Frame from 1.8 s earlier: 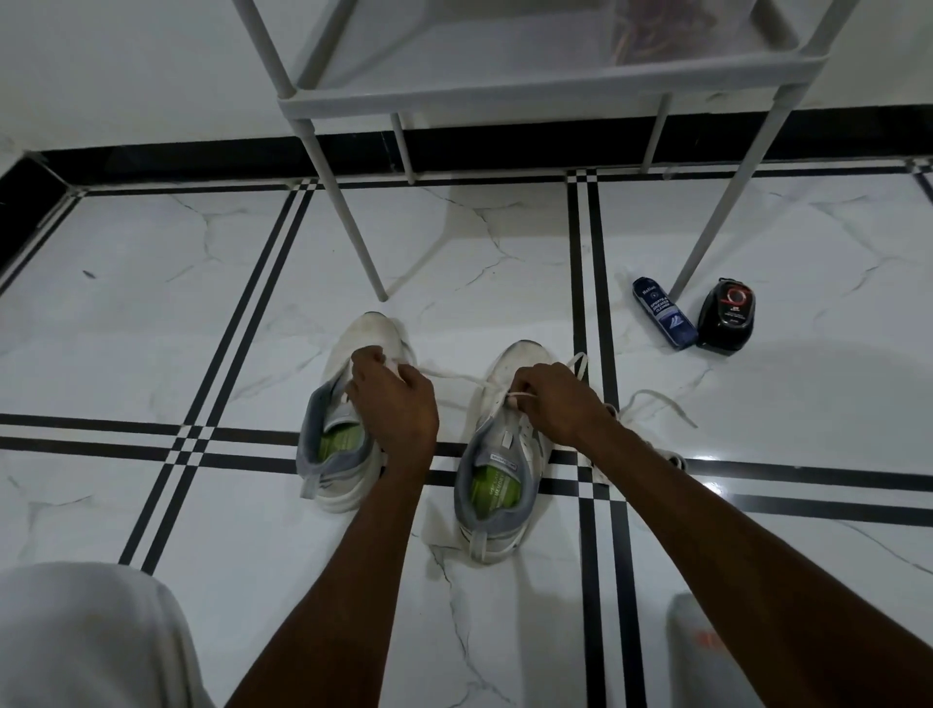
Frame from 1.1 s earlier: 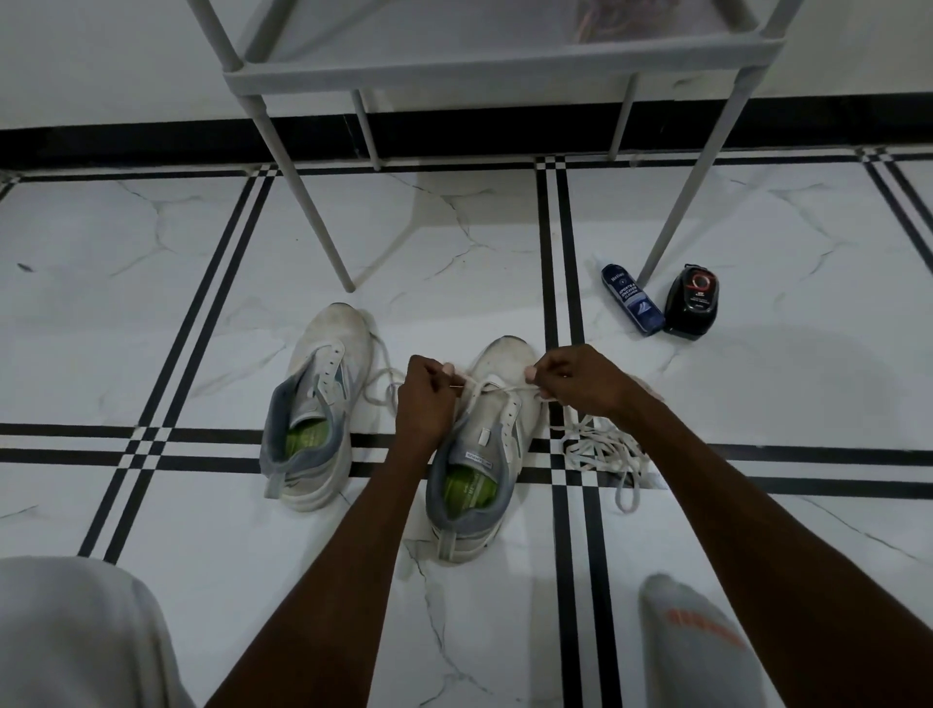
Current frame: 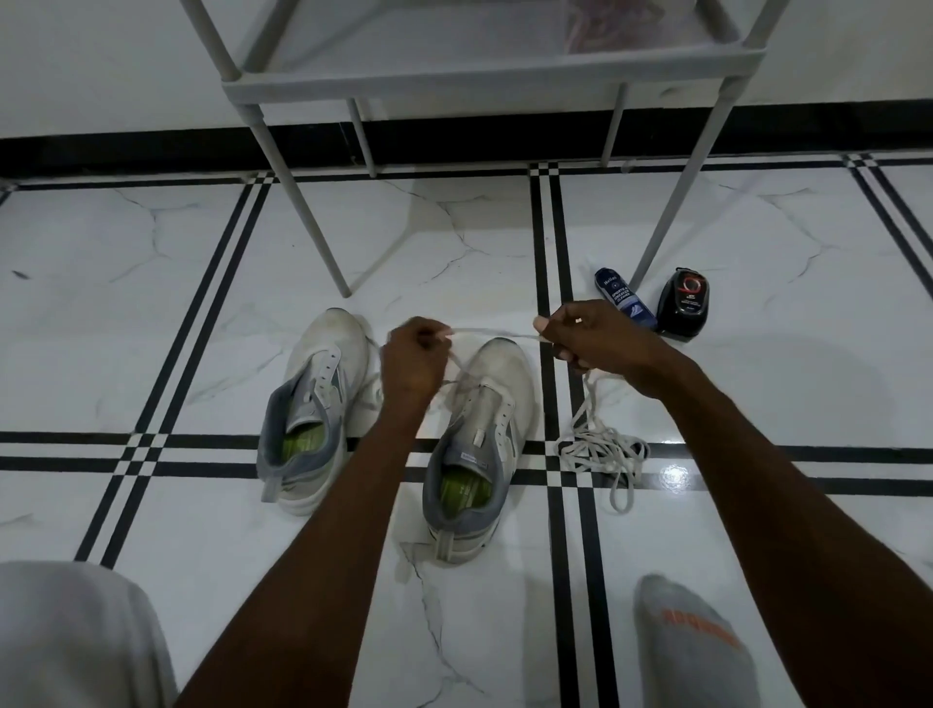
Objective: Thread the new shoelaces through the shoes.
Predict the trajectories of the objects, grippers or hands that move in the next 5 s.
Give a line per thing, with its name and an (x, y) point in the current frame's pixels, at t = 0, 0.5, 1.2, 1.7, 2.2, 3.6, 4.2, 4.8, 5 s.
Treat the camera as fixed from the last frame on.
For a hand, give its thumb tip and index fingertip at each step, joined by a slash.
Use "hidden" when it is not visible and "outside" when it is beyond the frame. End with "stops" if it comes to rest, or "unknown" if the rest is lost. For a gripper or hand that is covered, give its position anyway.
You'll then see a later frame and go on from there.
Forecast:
white shoelace: (493, 334) (457, 329) (438, 336) (494, 353) (450, 383) (399, 388) (494, 377) (509, 362) (518, 341)
left hand: (440, 341)/(449, 331) (387, 320)/(373, 310) (369, 330)/(374, 329) (487, 354)/(493, 351) (473, 377)/(470, 379) (471, 388)/(469, 395) (474, 406)/(469, 435) (479, 405)/(475, 430) (478, 403)/(475, 427)
right hand: (536, 315)/(543, 340) (533, 314)/(543, 329) (526, 342)/(517, 344) (503, 339)/(525, 348) (475, 400)/(495, 392) (488, 397)/(481, 397) (565, 338)/(558, 335) (559, 344)/(549, 340) (557, 312)/(566, 283)

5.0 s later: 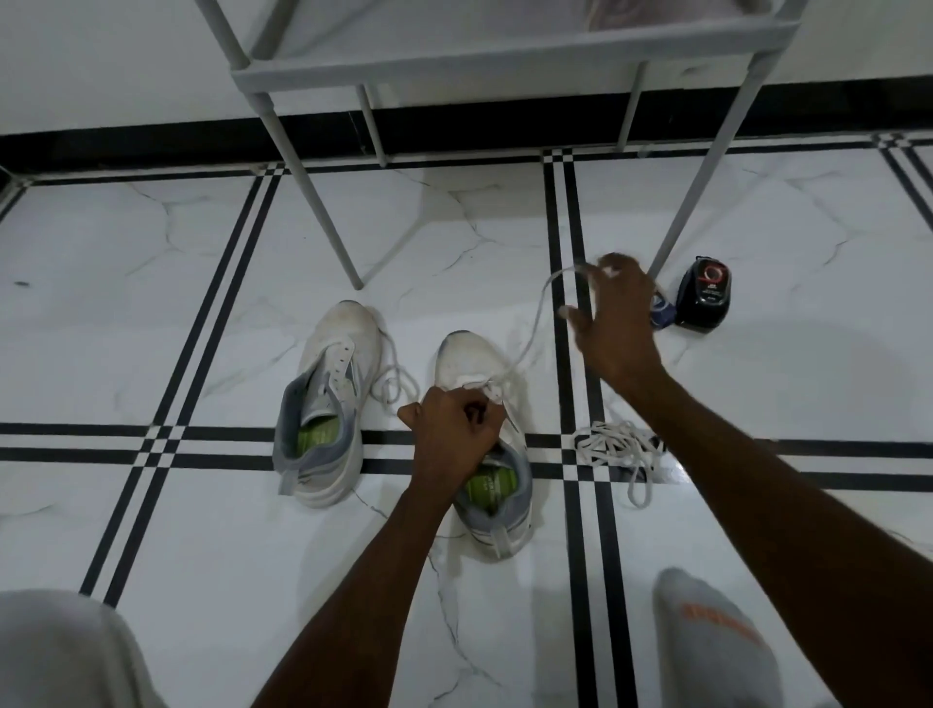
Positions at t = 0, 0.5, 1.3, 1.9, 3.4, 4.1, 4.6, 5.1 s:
white sneaker with green insole: (484, 444) (480, 447) (481, 440) (482, 440) (452, 268) stops
white shoelace: (534, 333) (550, 381) (483, 385) (482, 380) outside outside outside outside
left hand: (493, 396)/(490, 421) (491, 401)/(489, 422) (465, 379)/(451, 383) (459, 374)/(453, 383) outside unknown
right hand: (574, 304)/(584, 273) (590, 314)/(594, 300) (507, 370)/(511, 378) (521, 362)/(519, 373) outside unknown

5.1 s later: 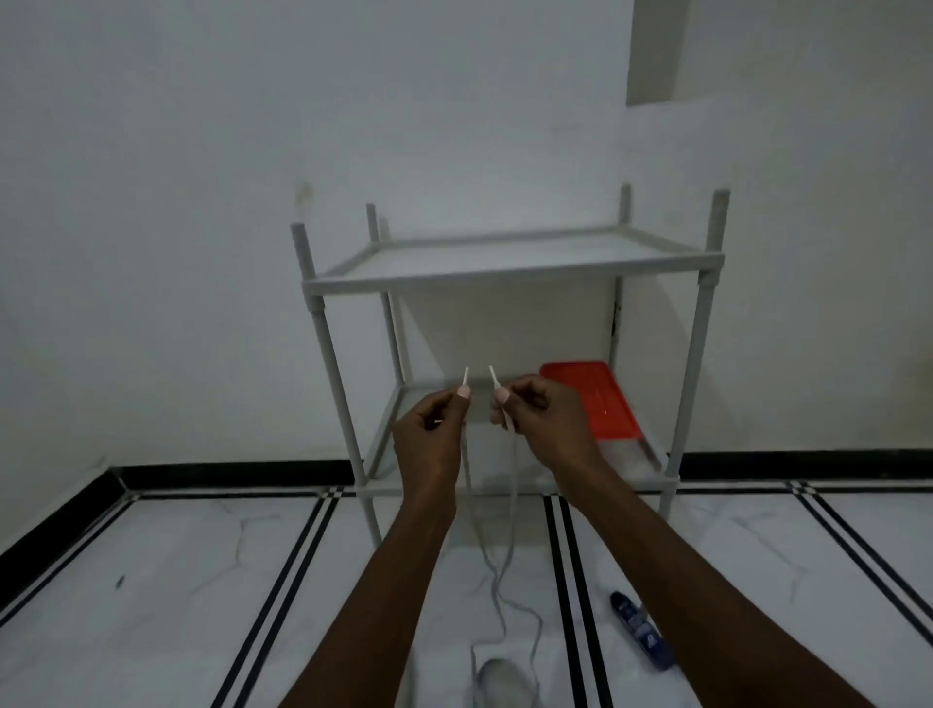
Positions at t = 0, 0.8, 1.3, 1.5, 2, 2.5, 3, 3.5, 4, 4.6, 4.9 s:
white sneaker with green insole: (504, 689) outside outside outside outside outside stops
white shoelace: (493, 518) (484, 667) (485, 669) (485, 670) (483, 672) (470, 690) (475, 680) (474, 675) (473, 674) (464, 691) (469, 695)
left hand: (468, 389)/(469, 388) outside outside outside outside (401, 696)/(407, 688) outside outside outside outside outside
right hand: (500, 393)/(496, 400) outside outside outside outside outside outside stops

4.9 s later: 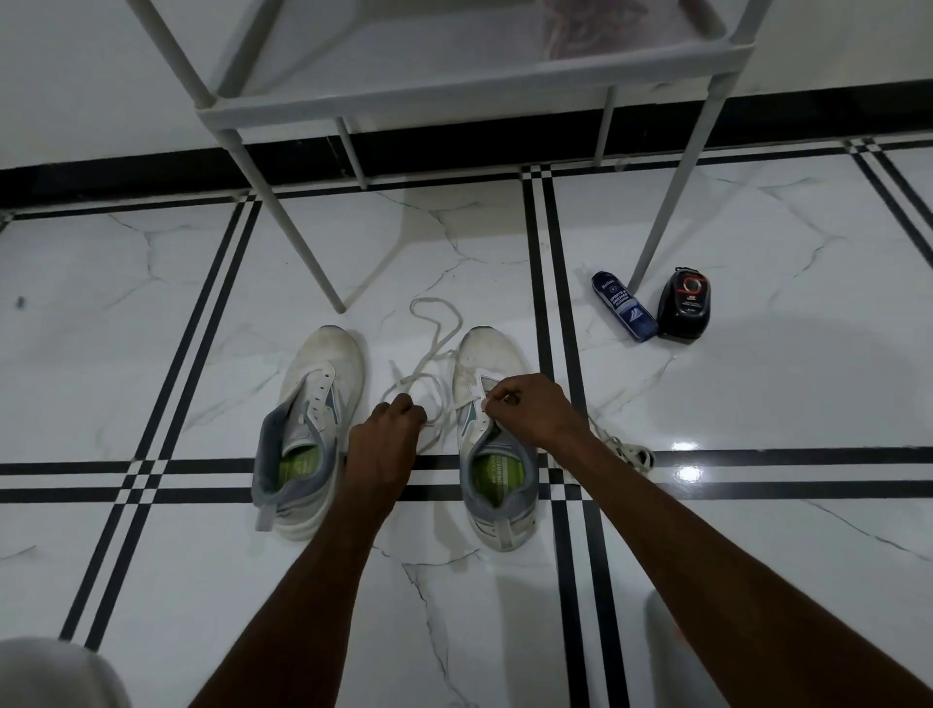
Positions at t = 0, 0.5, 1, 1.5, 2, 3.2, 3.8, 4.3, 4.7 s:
white sneaker with green insole: (494, 436) (493, 436) (494, 438) (490, 442) (490, 444) (477, 448) stops
white shoelace: (426, 372) (422, 361) (427, 360) (421, 362) (421, 363) (522, 376) (541, 367) (538, 383) (479, 396)
left hand: (408, 430)/(418, 423) (398, 329)/(401, 326) (483, 393)/(484, 391) (485, 389)/(485, 391) (481, 393)/(482, 395) (476, 406)/(477, 436) (475, 408)/(474, 438) (484, 410)/(476, 444) (459, 396)/(436, 384)
right hand: (490, 402)/(487, 406) (485, 407)/(491, 396) (515, 400)/(513, 404) (515, 400)/(505, 397) (506, 400)/(498, 396) (636, 304)/(631, 300) (601, 310)/(613, 290) (566, 354)/(579, 332) (500, 405)/(502, 411)

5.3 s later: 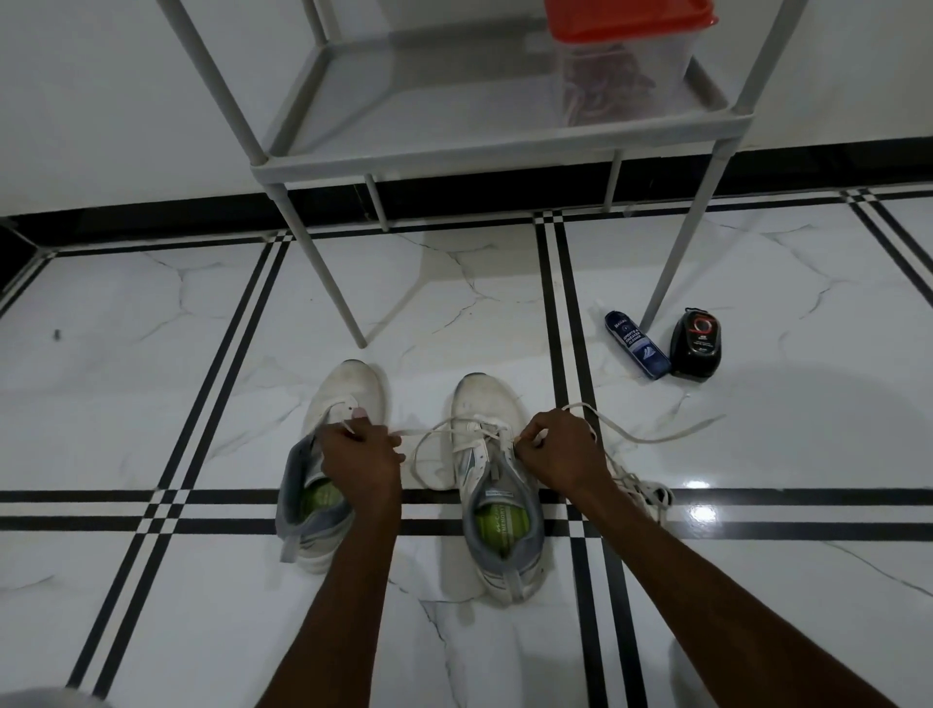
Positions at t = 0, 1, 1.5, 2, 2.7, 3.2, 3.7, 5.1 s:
white shoelace: (459, 431) (443, 422) (482, 436) (479, 434) (520, 425) (529, 409) (510, 407) (453, 416)
left hand: (353, 413)/(361, 424) (377, 412)/(365, 404) (488, 427)/(481, 423) (443, 425)/(457, 413) (525, 437)/(525, 412) (510, 390)/(519, 395) (489, 416)/(466, 364) (499, 482)/(485, 465)
right hand: (525, 442)/(524, 448) (527, 446)/(529, 452) (524, 446)/(529, 452) (524, 447)/(528, 455) (528, 411)/(541, 425) (538, 386)/(550, 398) (527, 385)/(538, 395) (498, 418)/(503, 421)

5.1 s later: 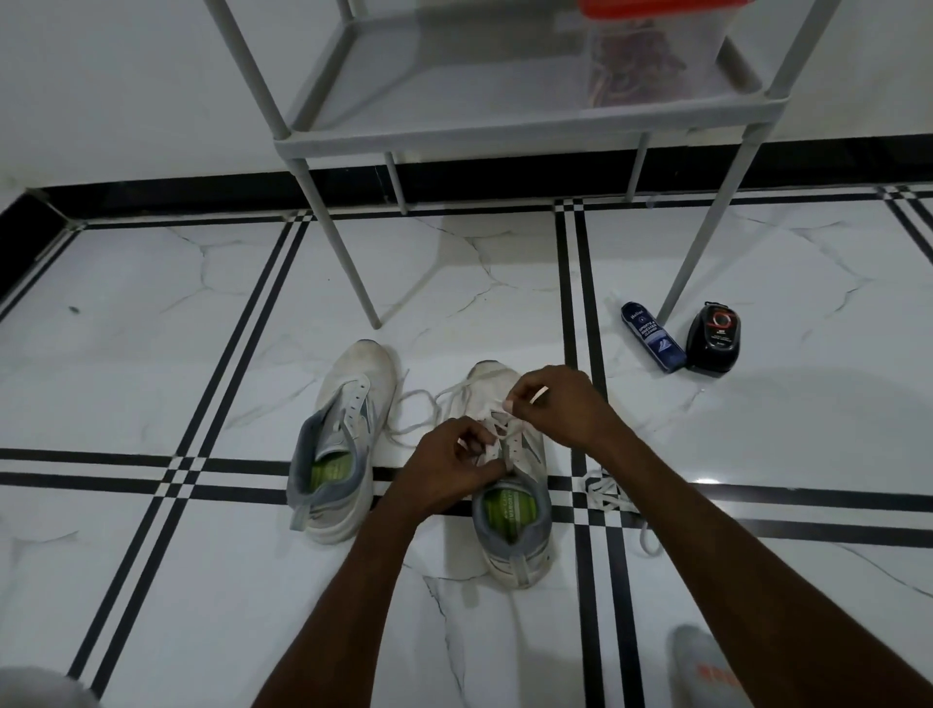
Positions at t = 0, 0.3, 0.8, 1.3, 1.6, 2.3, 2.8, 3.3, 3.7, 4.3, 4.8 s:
white sneaker with green insole: (507, 474) (500, 459) (499, 449) (502, 449) (502, 450) (514, 445) stops
white shoelace: (464, 399) (455, 394) (459, 385) (459, 383) (458, 383) (435, 407) (426, 407) (439, 406) (473, 409) (475, 412) (452, 384)
left hand: (506, 465)/(493, 449) (488, 428)/(488, 424) (461, 412)/(481, 414) (463, 407)/(488, 416) (482, 414)/(487, 415) (362, 380)/(345, 355) (350, 386)/(341, 388) (390, 398)/(391, 401) (465, 411)/(471, 415) (489, 417)/(478, 424) (430, 364)/(419, 400)
right hand: (508, 402)/(513, 406) (509, 413)/(503, 413) (504, 413)/(500, 420) (507, 416)/(501, 419) (501, 416)/(498, 421) (506, 417)/(506, 426) (511, 416)/(507, 416) (509, 419)/(507, 415) (505, 421)/(504, 417) (512, 446)/(517, 400) (493, 380)/(477, 388)

